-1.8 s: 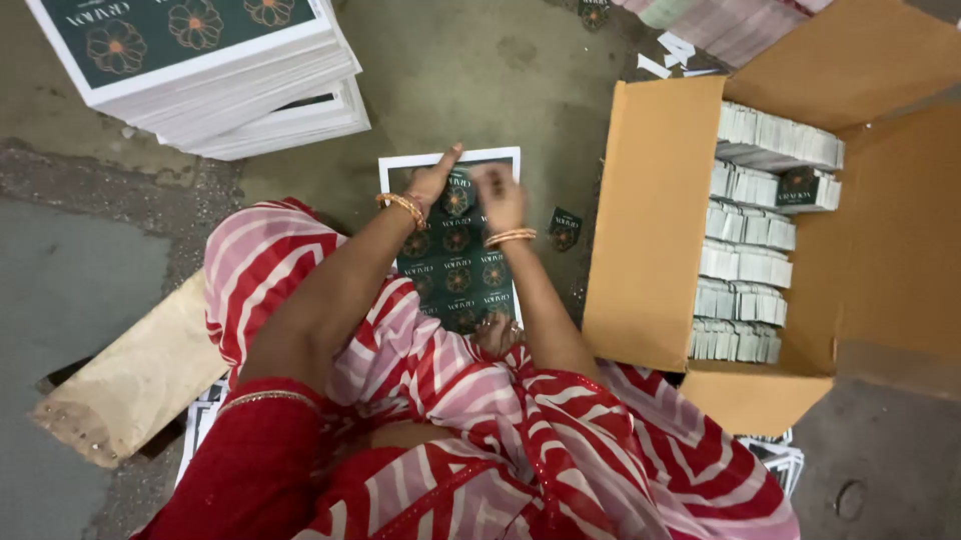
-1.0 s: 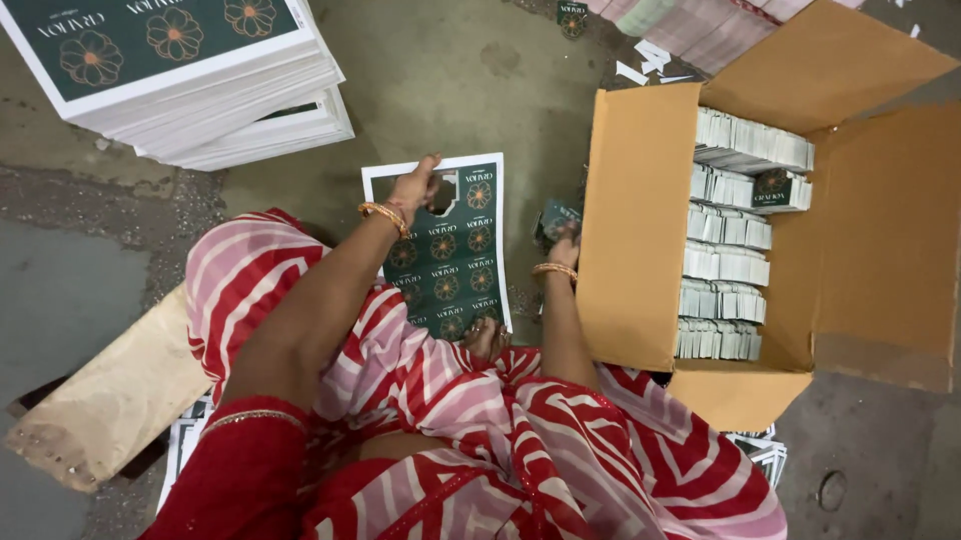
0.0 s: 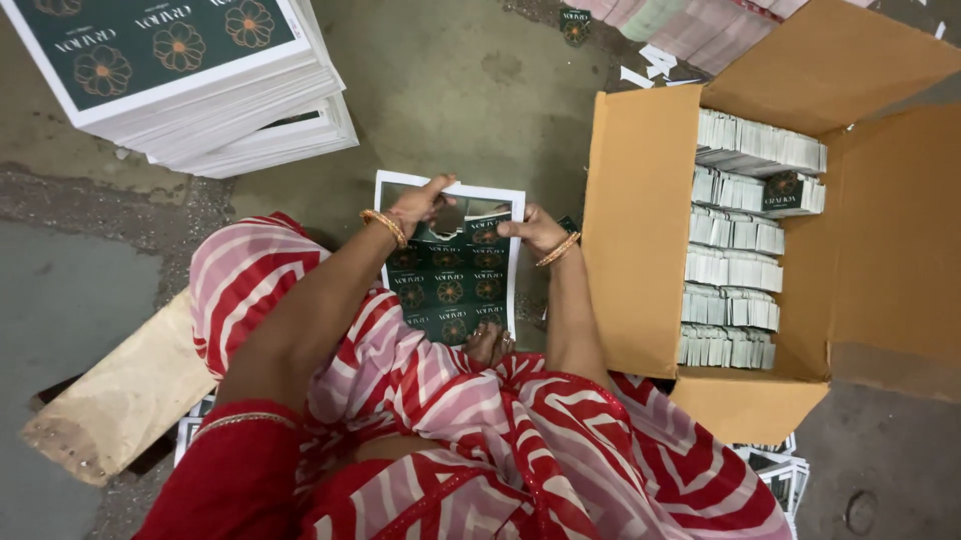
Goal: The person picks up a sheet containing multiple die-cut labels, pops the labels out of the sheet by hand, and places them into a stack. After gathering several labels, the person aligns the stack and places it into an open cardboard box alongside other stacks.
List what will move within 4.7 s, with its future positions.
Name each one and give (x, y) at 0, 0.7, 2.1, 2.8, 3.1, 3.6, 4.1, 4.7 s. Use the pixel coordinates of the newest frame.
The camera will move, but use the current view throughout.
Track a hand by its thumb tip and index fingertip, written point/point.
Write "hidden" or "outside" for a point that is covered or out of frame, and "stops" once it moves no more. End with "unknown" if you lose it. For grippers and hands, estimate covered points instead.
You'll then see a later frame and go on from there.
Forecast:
die-cut green label sheets: (449, 260) (443, 257) (471, 239) (470, 244) (468, 237) (476, 234) (463, 239) (456, 258)
green flower label bunch: (486, 228) hidden (350, 165) (355, 184) stops
left hand: (452, 178)/(459, 189) (488, 232)/(489, 182) (367, 154)/(353, 161) (430, 183)/(397, 170) (447, 225)/(441, 219) (458, 208)/(457, 212) (441, 187)/(446, 209) (416, 186)/(418, 206)
right hand: (499, 229)/(490, 218) (493, 190)/(484, 184) (558, 175)/(540, 196) (557, 176)/(541, 203) (554, 180)/(534, 194) (527, 184)/(527, 208) (503, 175)/(536, 174) (447, 234)/(453, 228)

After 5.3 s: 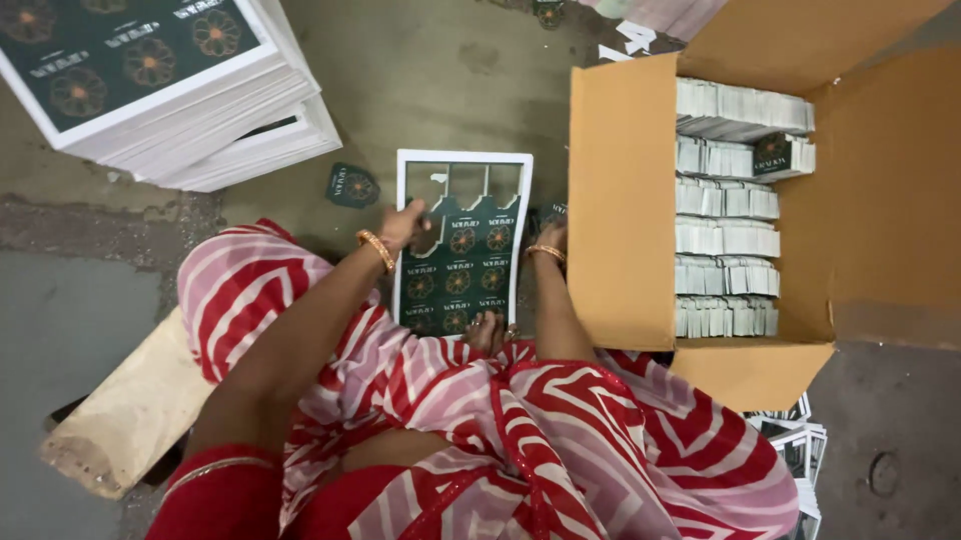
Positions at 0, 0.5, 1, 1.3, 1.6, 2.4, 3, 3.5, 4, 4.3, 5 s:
die-cut green label sheets: (459, 245) (451, 246) (471, 170) (485, 173) (458, 193) (413, 210) (388, 201) (392, 195) (399, 204) (416, 210) (430, 223)
green flower label bunch: (463, 235) (463, 235) hidden hidden hidden (424, 217) (462, 201) (501, 243) hidden hidden hidden
green flower label bunch: hidden hidden hidden hidden hidden hidden hidden hidden (451, 187) (451, 193) (474, 191)
left hand: (424, 202)/(427, 218) (414, 205)/(412, 223) (418, 159)/(403, 168) (424, 224)/(373, 202) (466, 208)/(418, 177) (416, 180)/(425, 199) (391, 166)/(412, 186) (402, 179)/(421, 197) (405, 187)/(418, 207) (414, 175)/(423, 195) (436, 184)/(442, 201)
right hand: (565, 212)/(570, 213) (523, 193)/(533, 184) (547, 139)/(558, 130) (561, 141)/(567, 142) (528, 151)/(536, 150) (462, 155)/(500, 145) (471, 202)/(473, 201) (500, 237)/(517, 227) (435, 191)/(454, 169) (439, 178)/(456, 174) (459, 183)/(466, 186)

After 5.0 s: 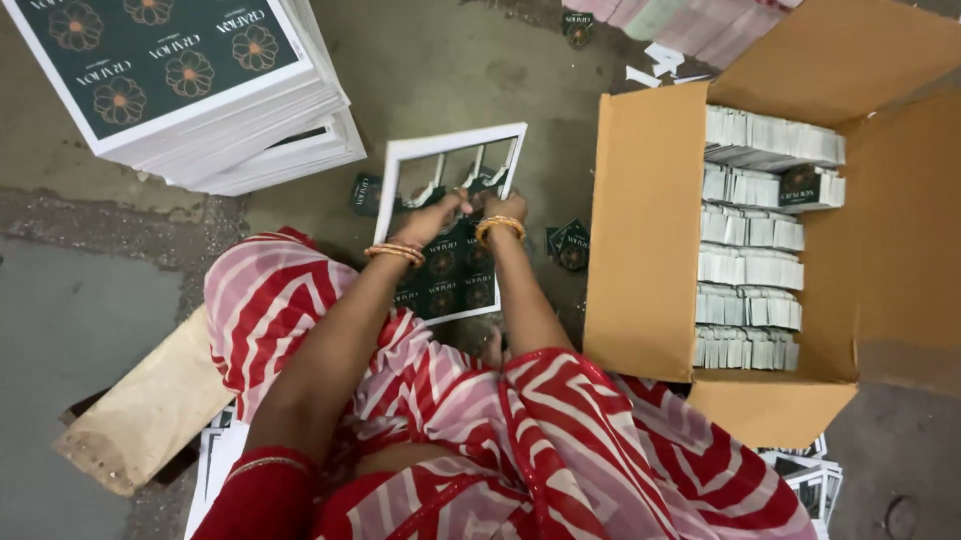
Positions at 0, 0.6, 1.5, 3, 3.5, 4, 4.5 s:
die-cut green label sheets: (447, 233) (421, 192) (433, 209) (462, 209) (462, 205) (415, 185) (436, 180)
green flower label bunch: (493, 202) (459, 175) stops
left hand: (455, 194)/(460, 211) (427, 160)/(445, 183) (440, 177)/(454, 196) (475, 190)/(488, 211) (473, 189)/(485, 211) (425, 158)/(442, 176) (425, 153)/(449, 173)
right hand: (477, 192)/(484, 196) (472, 213)/(480, 197) (475, 215)/(482, 213) (446, 226)/(453, 219) (449, 225)/(466, 220) (449, 222)/(475, 200) (410, 244)/(442, 239)

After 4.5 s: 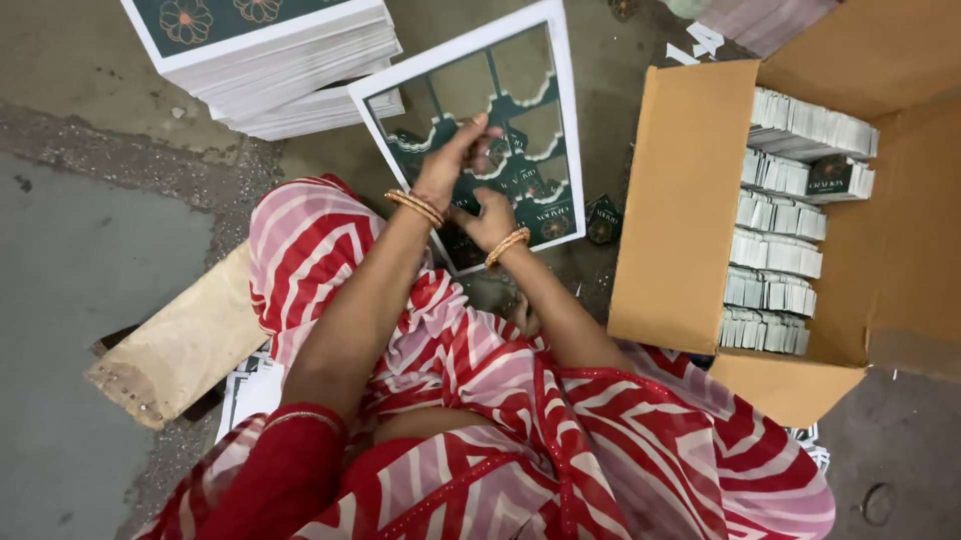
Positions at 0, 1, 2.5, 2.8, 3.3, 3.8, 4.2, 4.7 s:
die-cut green label sheets: (483, 147) (528, 134) (601, 130) (602, 131) (647, 118) (593, 120) (529, 84) (519, 100)
left hand: (479, 116)/(500, 140) (478, 137)/(493, 153) (477, 200)/(458, 192) (506, 176)/(520, 158) (501, 238)/(478, 222) (525, 213)/(531, 184) (476, 145)/(478, 160) (459, 153)/(475, 176)
right hand: (446, 211)/(479, 209) (475, 185)/(485, 160) (553, 145)/(552, 129) (559, 150)/(557, 138) (587, 144)/(578, 124) (544, 156)/(540, 144) (515, 151)/(522, 140) (560, 186)/(575, 171)

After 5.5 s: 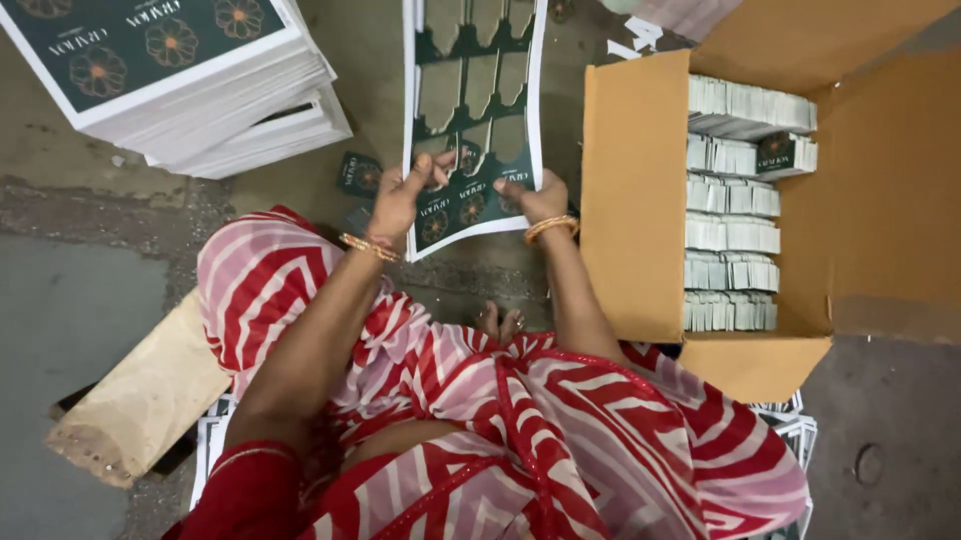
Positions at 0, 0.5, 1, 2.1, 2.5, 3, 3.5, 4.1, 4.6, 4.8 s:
die-cut green label sheets: (473, 117) (516, 155) (492, 133) (443, 108) (488, 139) (492, 141) (433, 109) (460, 109) (468, 118) (486, 101)
stack of green flower labels: hidden hidden hidden hidden hidden hidden (435, 218) (437, 221) (427, 200) (424, 193)
left hand: (425, 155)/(444, 184) (466, 192)/(481, 192) (441, 161)/(454, 187) (383, 152)/(414, 183) (452, 192)/(454, 220) (451, 169)/(454, 205) (401, 141)/(422, 182) (408, 151)/(426, 184) (451, 177)/(453, 193) (411, 152)/(431, 143)
right hand: (499, 183)/(510, 179) (511, 201)/(526, 195) (494, 213)/(509, 210) (453, 199)/(466, 184) (464, 218)/(477, 223) (471, 224)/(486, 225) (443, 207)/(461, 181) (427, 208)/(447, 205) (445, 194)/(448, 213) (461, 186)/(471, 186)

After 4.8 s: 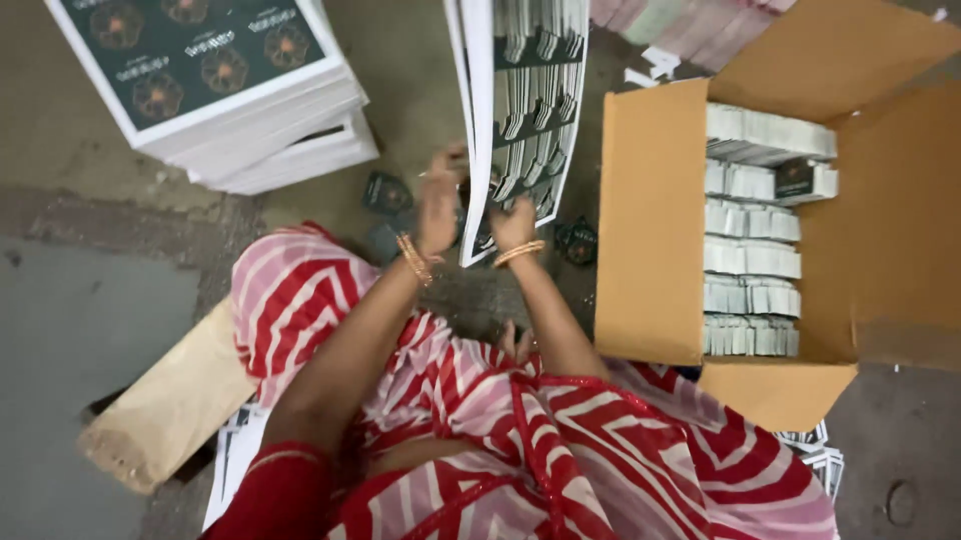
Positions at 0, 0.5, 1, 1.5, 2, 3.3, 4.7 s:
die-cut green label sheets: (522, 120) (552, 128) (922, 425) outside outside outside hidden
stack of green flower labels: (459, 206) (450, 189) (489, 216) (512, 221) (492, 217) (495, 231) (486, 192)
left hand: (457, 168)/(475, 159) (472, 182)/(473, 181) (489, 217)/(487, 214) (514, 225)/(505, 222) (495, 208)/(482, 208) (473, 224)/(468, 211) (437, 149)/(495, 162)
right hand: (493, 201)/(503, 202) (521, 194)/(527, 202) outside outside outside (488, 253)/(531, 217) (487, 193)/(492, 164)

